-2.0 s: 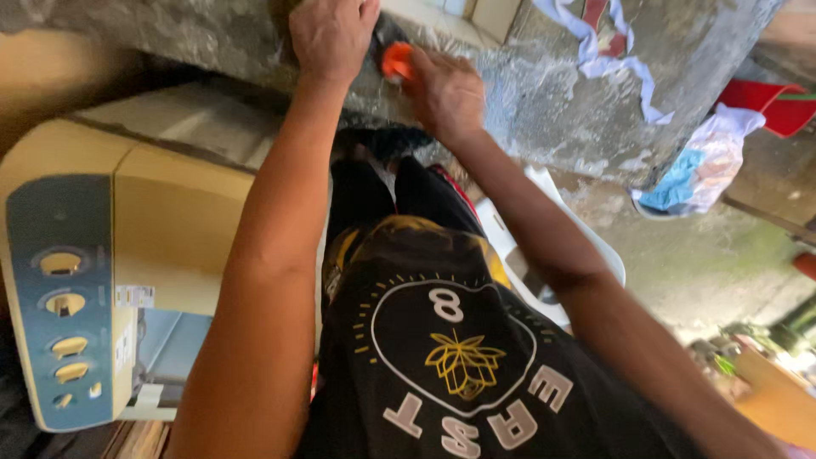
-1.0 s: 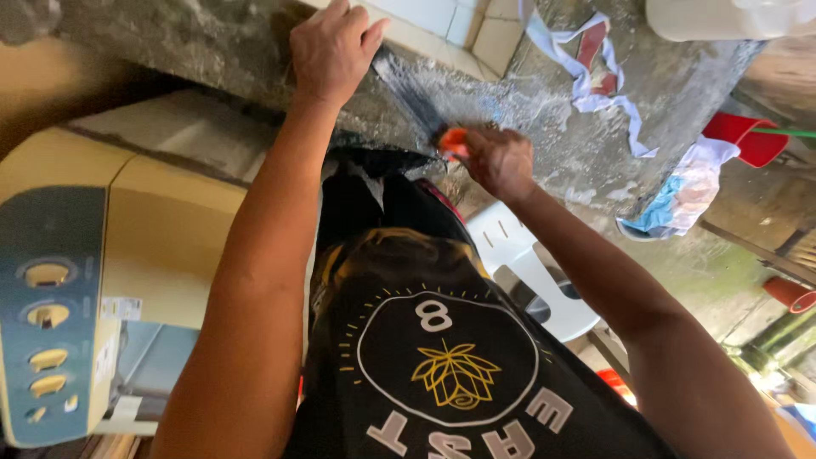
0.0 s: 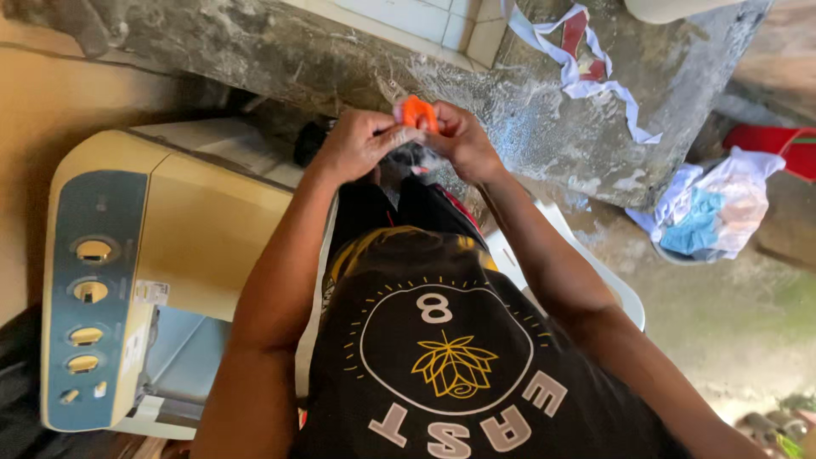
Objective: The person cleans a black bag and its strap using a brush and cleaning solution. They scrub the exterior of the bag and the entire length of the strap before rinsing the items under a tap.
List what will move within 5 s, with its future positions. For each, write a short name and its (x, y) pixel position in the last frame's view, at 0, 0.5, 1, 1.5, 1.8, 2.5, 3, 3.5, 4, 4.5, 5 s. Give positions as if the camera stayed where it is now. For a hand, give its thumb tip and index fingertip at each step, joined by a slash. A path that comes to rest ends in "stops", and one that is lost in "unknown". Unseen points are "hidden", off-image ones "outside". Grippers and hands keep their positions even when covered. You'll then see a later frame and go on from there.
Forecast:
orange scrub brush: (417, 115) (398, 142) (594, 39) (657, 57) (677, 63) (551, 53) (519, 63) (532, 74) (579, 56) (583, 131) (589, 61)
black patterned bag with strap: (389, 159) (381, 205) (347, 215) (332, 129) (392, 111) (427, 114) (408, 107) (405, 123) (412, 112) (421, 113) (414, 103)
left hand: (411, 132)/(399, 137) (364, 174)/(359, 153) (305, 150)/(325, 146) (345, 2)/outside (443, 1)/outside (511, 59)/(493, 58) (477, 85)/(477, 64) (478, 93)/(479, 74) (485, 86)/(472, 74) (483, 77)/(496, 63) (492, 79)/(512, 73)
right hand: (411, 142)/(412, 128) (408, 153)/(409, 140) outside unknown

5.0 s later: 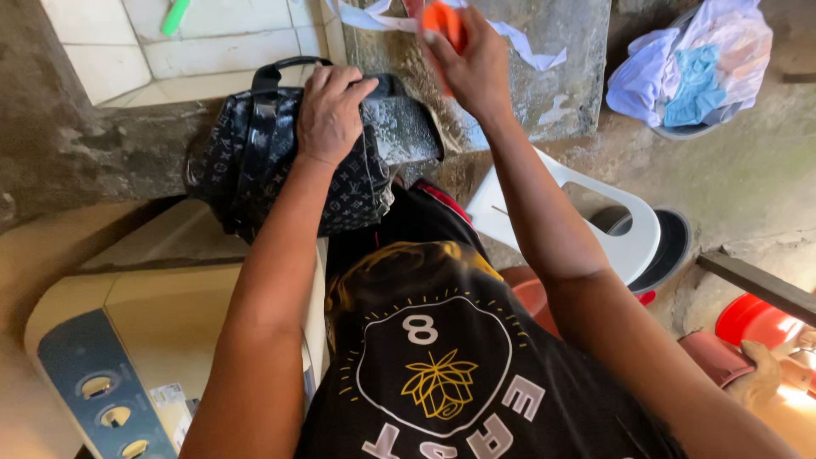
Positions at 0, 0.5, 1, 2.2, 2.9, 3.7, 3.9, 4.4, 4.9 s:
orange scrub brush: (442, 36) (446, 90) (510, 118) (341, 108) (268, 188) (308, 132) (238, 158) outside (300, 19)
black patterned bag with strap: (293, 163) (291, 163) (289, 165) (310, 189) (287, 228) (232, 315) (248, 336) (290, 190) (297, 182)
left hand: (358, 100)/(374, 85) (357, 102)/(372, 86) (346, 94)/(364, 72) (280, 181)/(261, 201) (298, 215)/(246, 210) (54, 414)/(21, 422) (136, 296)/(116, 309) (143, 115)/(79, 110) (237, 215)/(215, 228)
right hand: (428, 43)/(450, 40) (438, 109)/(455, 97) (497, 132)/(508, 128) (348, 168)/(343, 119) (275, 190)/(278, 187) (322, 191)/(313, 139) (275, 234)/(253, 183) outside outside

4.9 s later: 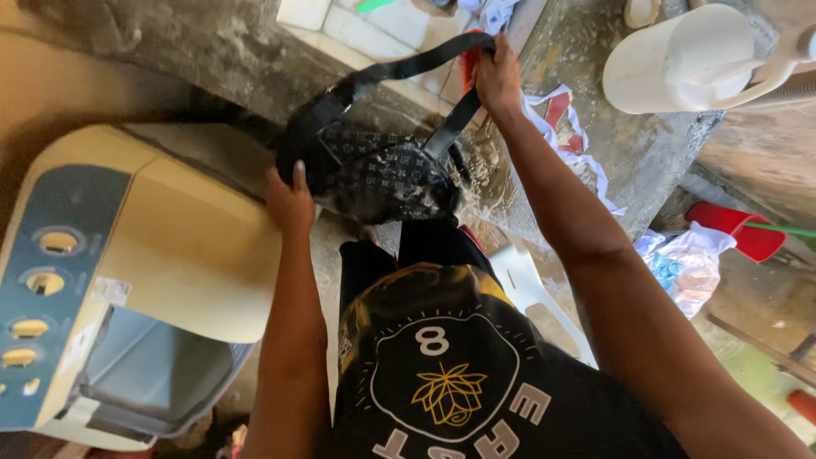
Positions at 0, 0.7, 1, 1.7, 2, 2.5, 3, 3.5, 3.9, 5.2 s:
orange scrub brush: (469, 61) (518, 74) (503, 145) (478, 123) (517, 115) (481, 159) (504, 120) (475, 148) (500, 155) (533, 115)
black patterned bag with strap: (376, 172) (375, 180) (373, 180) (377, 168) (375, 178) (378, 175) (377, 177) (371, 167) (369, 166) (412, 183)
left hand: (304, 165)/(270, 164) (301, 123)/(284, 141) (298, 153)/(289, 171) (465, 169)/(452, 160) (467, 178)/(447, 169) (465, 178)/(442, 170) (451, 185)/(444, 163) (444, 189)/(443, 155) (442, 190)/(446, 139) (426, 106)/(422, 102)
right hand: (488, 47)/(484, 51) (504, 92)/(529, 51) (499, 158)/(511, 132) (469, 139)/(490, 118) (486, 120)/(508, 104) (505, 115)/(523, 103) (499, 141)/(511, 130) (483, 144)/(485, 128) (485, 176)/(484, 155) (522, 128)/(541, 120)

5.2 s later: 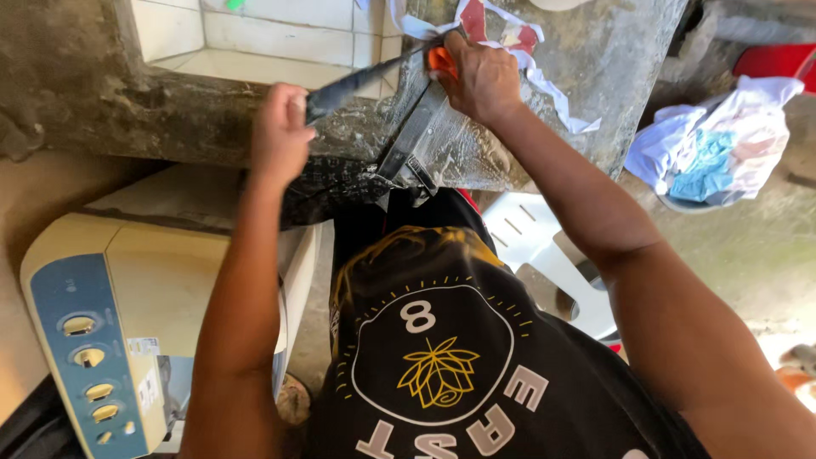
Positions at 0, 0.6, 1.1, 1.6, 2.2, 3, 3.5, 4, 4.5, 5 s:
orange scrub brush: (441, 60) (447, 86) (440, 128) (497, 114) (478, 126) (454, 97) (414, 105) (441, 176) (411, 139) hidden
black patterned bag with strap: (338, 189) (335, 187) (331, 195) (359, 186) (376, 178) (380, 176) (382, 185) (374, 182) (368, 182) (394, 180)
left hand: (313, 107)/(310, 103) (333, 12)/(331, 23) (362, 23)/(357, 26) unknown
right hand: (435, 80)/(453, 61) (437, 94)/(460, 81) (426, 126)/(435, 122) (449, 80)/(472, 91) (439, 87)/(460, 96) (433, 87)/(455, 77) (403, 128)/(407, 111) (398, 198)/(397, 186) (408, 136)/(405, 121) (342, 42)/(330, 14)

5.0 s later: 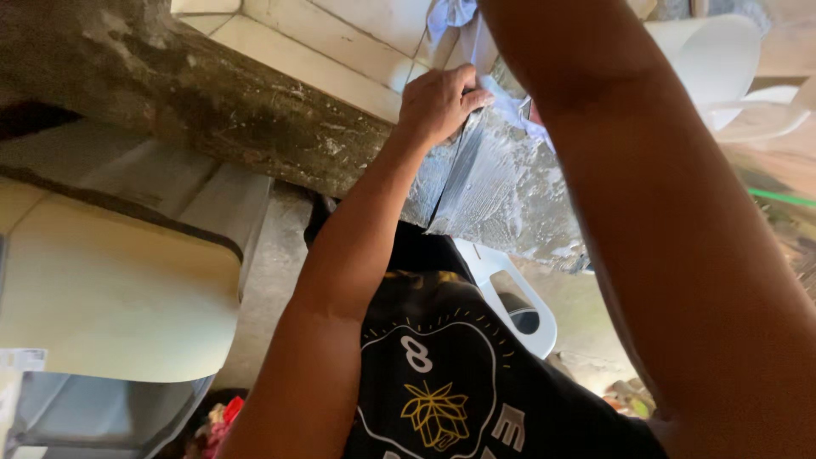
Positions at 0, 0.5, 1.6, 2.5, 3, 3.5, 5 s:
orange scrub brush: hidden hidden (459, 187) (453, 122) (435, 159) (481, 107) (761, 299)
black patterned bag with strap: (427, 223) (424, 229) (401, 206) (405, 215) (389, 197) (393, 210) (350, 282)
left hand: (492, 96)/(469, 90) (487, 109)/(472, 97) (496, 94)/(468, 93) (437, 103)/(434, 98) (434, 85)/(427, 84) (442, 89)/(424, 91) (311, 260)/(294, 257)

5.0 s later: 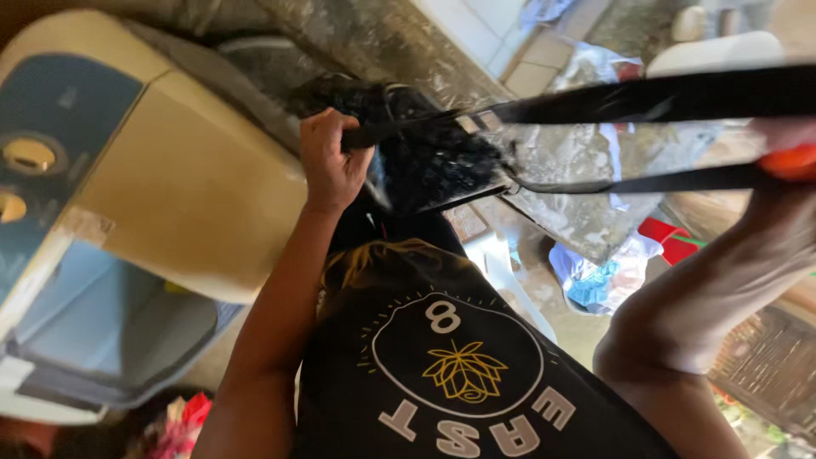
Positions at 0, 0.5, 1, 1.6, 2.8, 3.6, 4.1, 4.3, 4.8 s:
orange scrub brush: (791, 163) (718, 91) (692, 195) (541, 86) (544, 124) (533, 62) (526, 15) (517, 94) (567, 115)
black patterned bag with strap: (414, 150) (418, 99) (457, 120) (445, 127) (429, 132) (420, 124) (424, 106) (429, 114) (437, 133)
left hand: (374, 139)/(359, 133) (455, 5)/(463, 20) (513, 78)/(521, 64) (503, 97)/(506, 69) (490, 98)/(486, 90) (475, 104)/(482, 82) (490, 81)/(484, 80) (489, 79)/(478, 79) (495, 85)/(478, 84)
right hand: outside (696, 93)/(716, 94) (664, 193)/(677, 204) (537, 100)/(555, 94) (535, 133)/(550, 132) unknown

